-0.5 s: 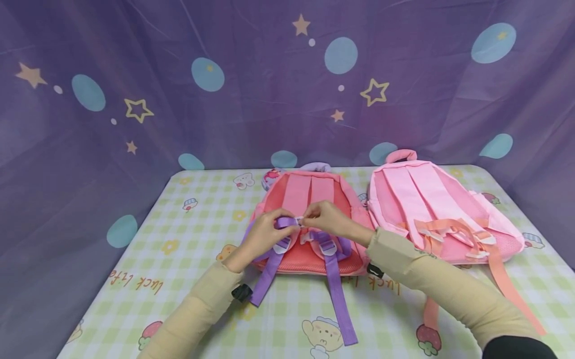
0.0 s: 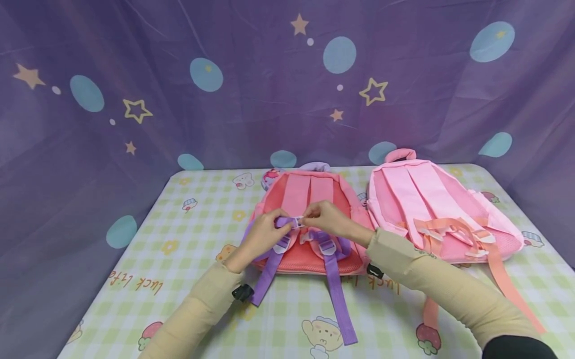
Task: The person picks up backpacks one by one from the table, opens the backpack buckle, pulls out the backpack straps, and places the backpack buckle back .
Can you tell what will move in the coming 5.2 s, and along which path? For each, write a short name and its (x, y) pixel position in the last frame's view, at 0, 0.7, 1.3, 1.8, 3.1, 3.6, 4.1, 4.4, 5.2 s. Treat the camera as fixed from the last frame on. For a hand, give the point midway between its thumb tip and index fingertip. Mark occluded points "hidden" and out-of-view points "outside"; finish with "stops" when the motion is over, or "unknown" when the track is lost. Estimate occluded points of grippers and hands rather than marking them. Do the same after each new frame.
white plastic buckle: (299, 220) (301, 222) (301, 225) (301, 226) (303, 231) (304, 231) (305, 233) (306, 238) (309, 242)
purple backpack strap: (286, 222) (286, 225) (287, 228) (288, 231) (289, 231) (290, 229) (293, 229) (296, 228) (299, 230)
left hand: (285, 224) (285, 228) (283, 232) (281, 242) (286, 232) (290, 228) stops
right hand: (296, 223) (298, 223) (298, 224) (298, 224) (300, 229) (302, 229) (302, 233) (301, 237) (304, 240)

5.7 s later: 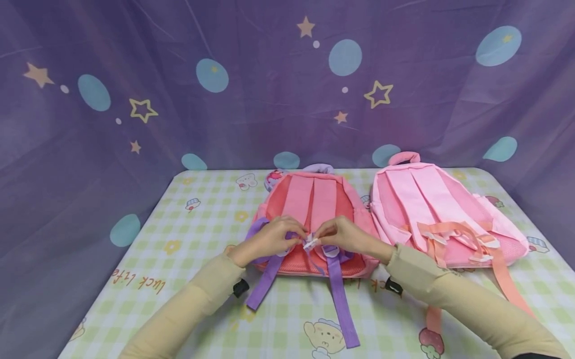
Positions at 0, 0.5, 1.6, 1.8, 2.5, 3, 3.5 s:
left hand: (297, 241) (298, 242) (294, 229) stops

